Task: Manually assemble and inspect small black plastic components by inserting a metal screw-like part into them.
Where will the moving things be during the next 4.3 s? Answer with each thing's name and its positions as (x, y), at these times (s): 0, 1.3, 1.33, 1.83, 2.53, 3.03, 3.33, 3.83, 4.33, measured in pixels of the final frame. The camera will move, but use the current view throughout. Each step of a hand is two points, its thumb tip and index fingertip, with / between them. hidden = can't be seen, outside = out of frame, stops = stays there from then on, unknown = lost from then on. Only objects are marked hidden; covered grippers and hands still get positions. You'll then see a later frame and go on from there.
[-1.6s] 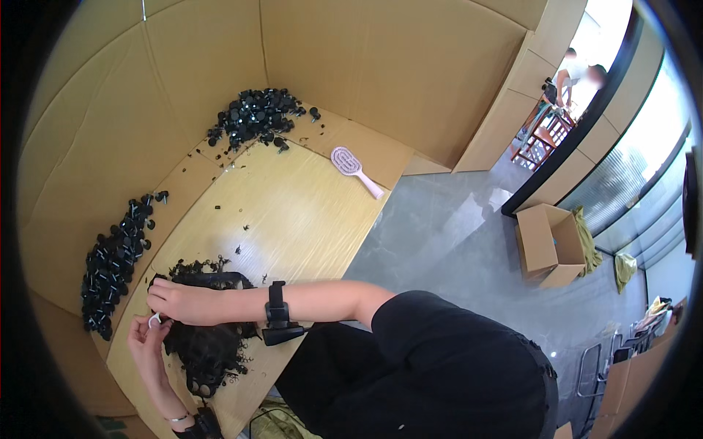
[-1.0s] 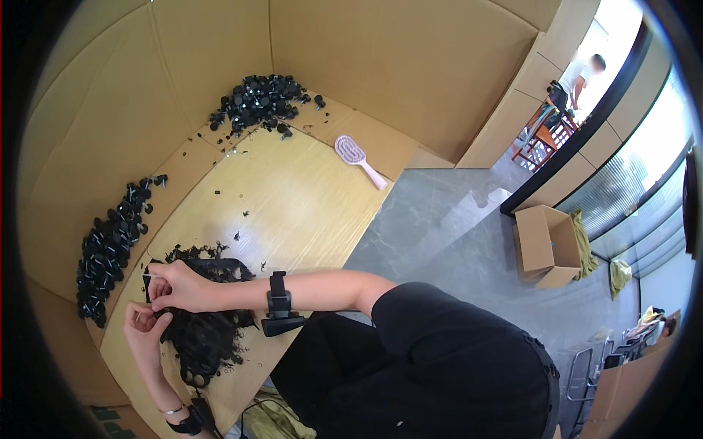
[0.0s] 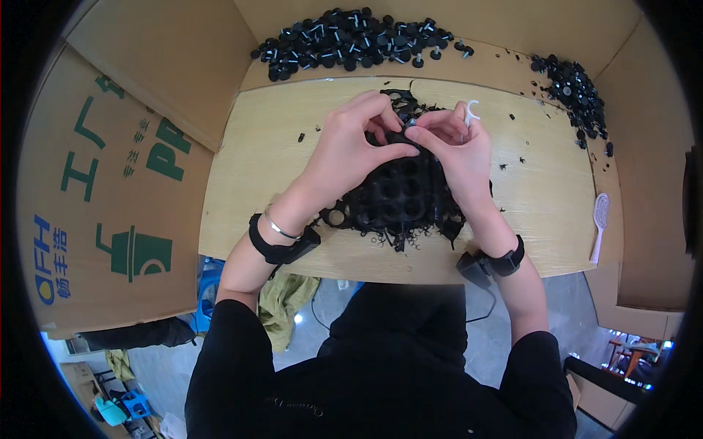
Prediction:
white dental floss pick: (469, 115) (493, 116) (493, 115) (517, 104) (519, 100) (484, 142) (490, 120) (496, 119) (494, 128)
black knob with metal screw: (405, 124) (413, 125) (414, 124) (414, 112) (397, 98) (412, 125) (418, 133) stops
left hand: (408, 151)/(390, 133) (407, 144)/(410, 116) (407, 141)/(413, 113) (403, 127)/(413, 101) (384, 93)/(397, 91) (408, 139)/(412, 113) (406, 142)/(416, 125) (410, 149)/(406, 126) (412, 152)/(405, 134)
right hand: (415, 128)/(448, 132) (437, 126)/(477, 132) (440, 125)/(479, 131) (473, 111)/(502, 124) (476, 103)/(508, 121) (432, 130)/(469, 146) (436, 124)/(472, 141) (435, 132)/(479, 137) (433, 132)/(476, 145)

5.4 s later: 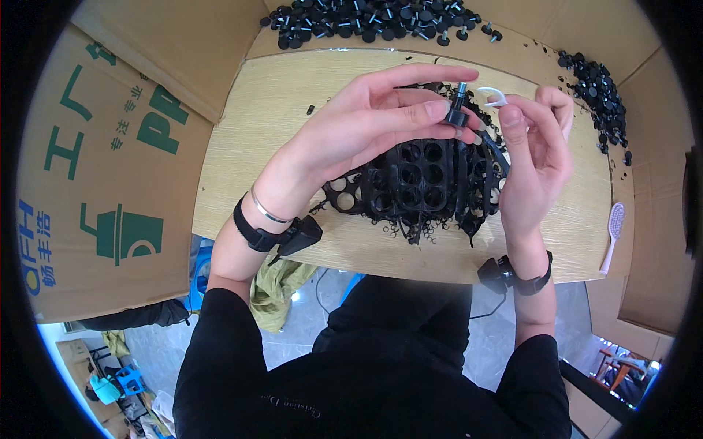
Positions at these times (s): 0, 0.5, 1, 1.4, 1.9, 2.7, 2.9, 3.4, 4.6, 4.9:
white dental floss pick: (498, 100) (528, 117) (525, 120) (557, 126) (509, 132) (534, 106) (526, 100) (517, 118) (534, 143) (519, 125)
left hand: (445, 105)/(469, 87) (448, 118)/(474, 92) (447, 120)/(473, 95) (447, 120)/(467, 98) (445, 117)/(451, 100) (436, 99)/(447, 83) (443, 114)/(456, 86) (448, 149)/(461, 97) (447, 128)/(452, 91) (444, 134)/(454, 95)
right hand: (507, 107)/(512, 96) (511, 118)/(510, 102) (506, 121)/(507, 105) (534, 127)/(520, 101) (465, 123)/(476, 110) (499, 99)/(509, 116) (534, 105)/(517, 118) (493, 119)/(497, 104) (471, 118)/(490, 115) (475, 116)/(489, 121)

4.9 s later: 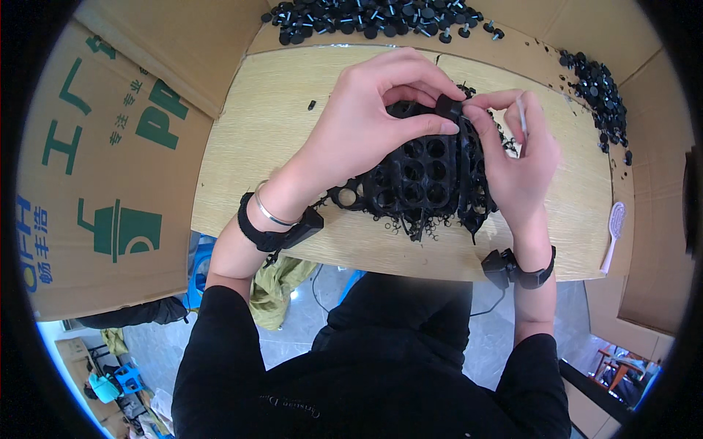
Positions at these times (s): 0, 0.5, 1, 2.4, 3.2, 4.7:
white dental floss pick: (523, 121) (543, 108) (531, 100) (521, 115) (502, 148) (524, 116)
black knob with metal screw: (451, 109) (457, 93) (458, 101) (459, 114) (448, 110) (461, 109)
left hand: (448, 129)/(458, 89) (441, 78)/(453, 83) (446, 93)/(466, 77) (452, 121)/(474, 87) (444, 94)/(445, 99) (452, 95)/(470, 83)
right hand: (479, 111)/(492, 116) (482, 104)/(507, 117) (513, 103)/(505, 92) (497, 118)/(501, 101) (475, 117)/(489, 114) (503, 110)/(499, 101)

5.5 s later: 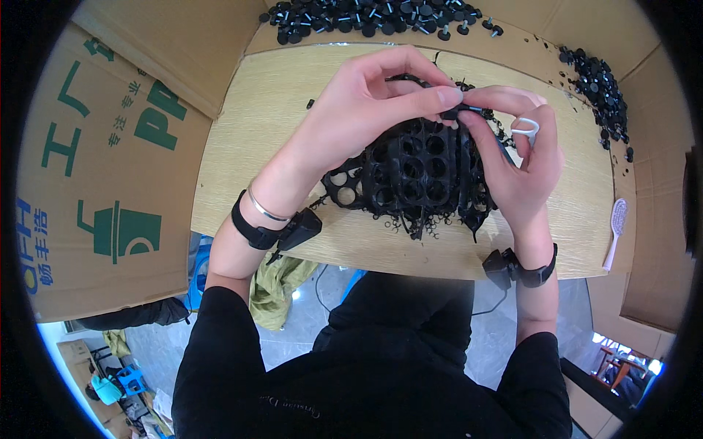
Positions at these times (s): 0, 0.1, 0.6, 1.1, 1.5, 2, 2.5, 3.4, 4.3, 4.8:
white dental floss pick: (527, 131) (509, 133) (530, 91) (551, 99) (589, 103) (535, 105) (568, 109) (524, 105) (521, 94) (507, 100)
black knob with metal screw: (457, 110) (454, 108) (466, 107) (452, 95) (415, 53) (456, 101) (448, 86) (458, 100) (445, 87) (454, 110)
left hand: (445, 99)/(449, 87) (447, 103)/(450, 87) (449, 117)/(462, 91) (441, 97)/(443, 81) (404, 48)/(414, 46) (440, 85)/(443, 93) (441, 98)/(441, 77) (439, 88)/(448, 90) (431, 74)/(438, 80) (448, 119)/(452, 84)
right hand: (473, 113)/(482, 100) (474, 111)/(482, 101) (489, 99)/(504, 99) (495, 97)/(505, 93) (538, 83)/(542, 79) (473, 111)/(488, 96) (515, 93)/(533, 111) (472, 110)/(477, 93) (472, 103)/(478, 72) (475, 106)/(481, 103)

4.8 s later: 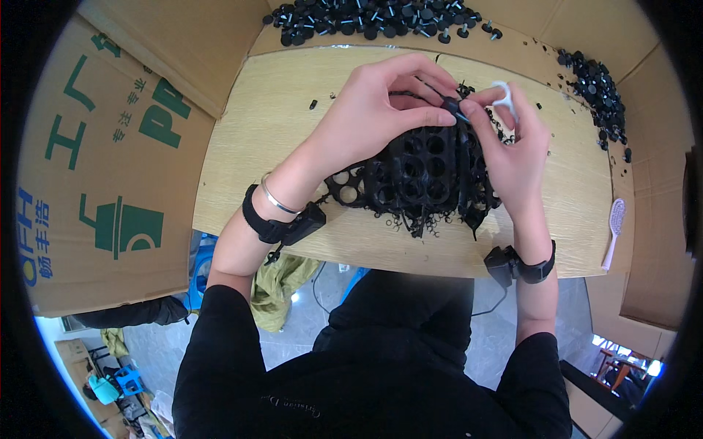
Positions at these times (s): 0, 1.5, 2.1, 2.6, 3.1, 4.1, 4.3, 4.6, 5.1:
white dental floss pick: (505, 100) (594, 100) (481, 89) (474, 80) (617, 139) (438, 43) (442, 38) (440, 35) (442, 82)
black knob with metal screw: (454, 110) (425, 80) (407, 36) hidden hidden hidden hidden hidden hidden
black knob with metal screw: hidden hidden hidden hidden (601, 135) (438, 67) (438, 70) (437, 78) (435, 99)
left hand: (448, 118)/(452, 85) (415, 73)/(424, 74) (396, 30)/(405, 26) outside (384, 56)/(409, 66) (398, 85)/(410, 88) (395, 84)/(407, 85) (390, 86)/(399, 87) (394, 101)/(400, 97)
right hand: (474, 106)/(480, 103) (560, 85)/(562, 84) (472, 102)/(474, 98) (460, 103)/(474, 91) (597, 144)/(612, 150) (440, 69)/(441, 50) (438, 62)/(446, 48) (432, 66)/(442, 51) (415, 112)/(434, 110)

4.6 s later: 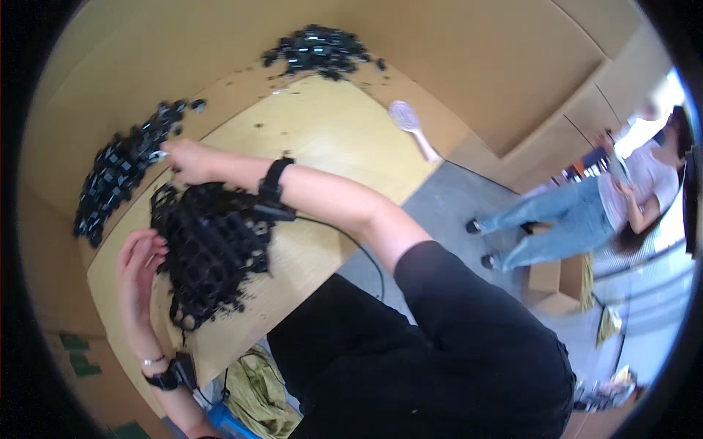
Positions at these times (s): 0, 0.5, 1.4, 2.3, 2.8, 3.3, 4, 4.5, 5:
white dental floss pick: (159, 155) (156, 211) (186, 202) (195, 217) (183, 202) (197, 229) (204, 244) (195, 227) (198, 239)
black knob with metal screw: (171, 195) (161, 226) (169, 236) (170, 238) (174, 241) (170, 248) (169, 250) (168, 239) (171, 245)
left hand: (144, 239)/(151, 232) (152, 245)/(156, 237) (149, 245)/(162, 235) (164, 254)/(163, 239) (164, 258)/(165, 244) (158, 253)/(163, 250) (156, 252)/(162, 247) (165, 258)/(160, 237) (163, 256)/(160, 245)
right hand: (171, 181)/(169, 164) (157, 248)/(170, 230) (179, 243)/(164, 219) (178, 246)/(189, 230) (176, 240)/(172, 226) (178, 253)/(195, 235) (181, 251)/(200, 240) (174, 248)/(182, 232) (181, 255)/(196, 240)

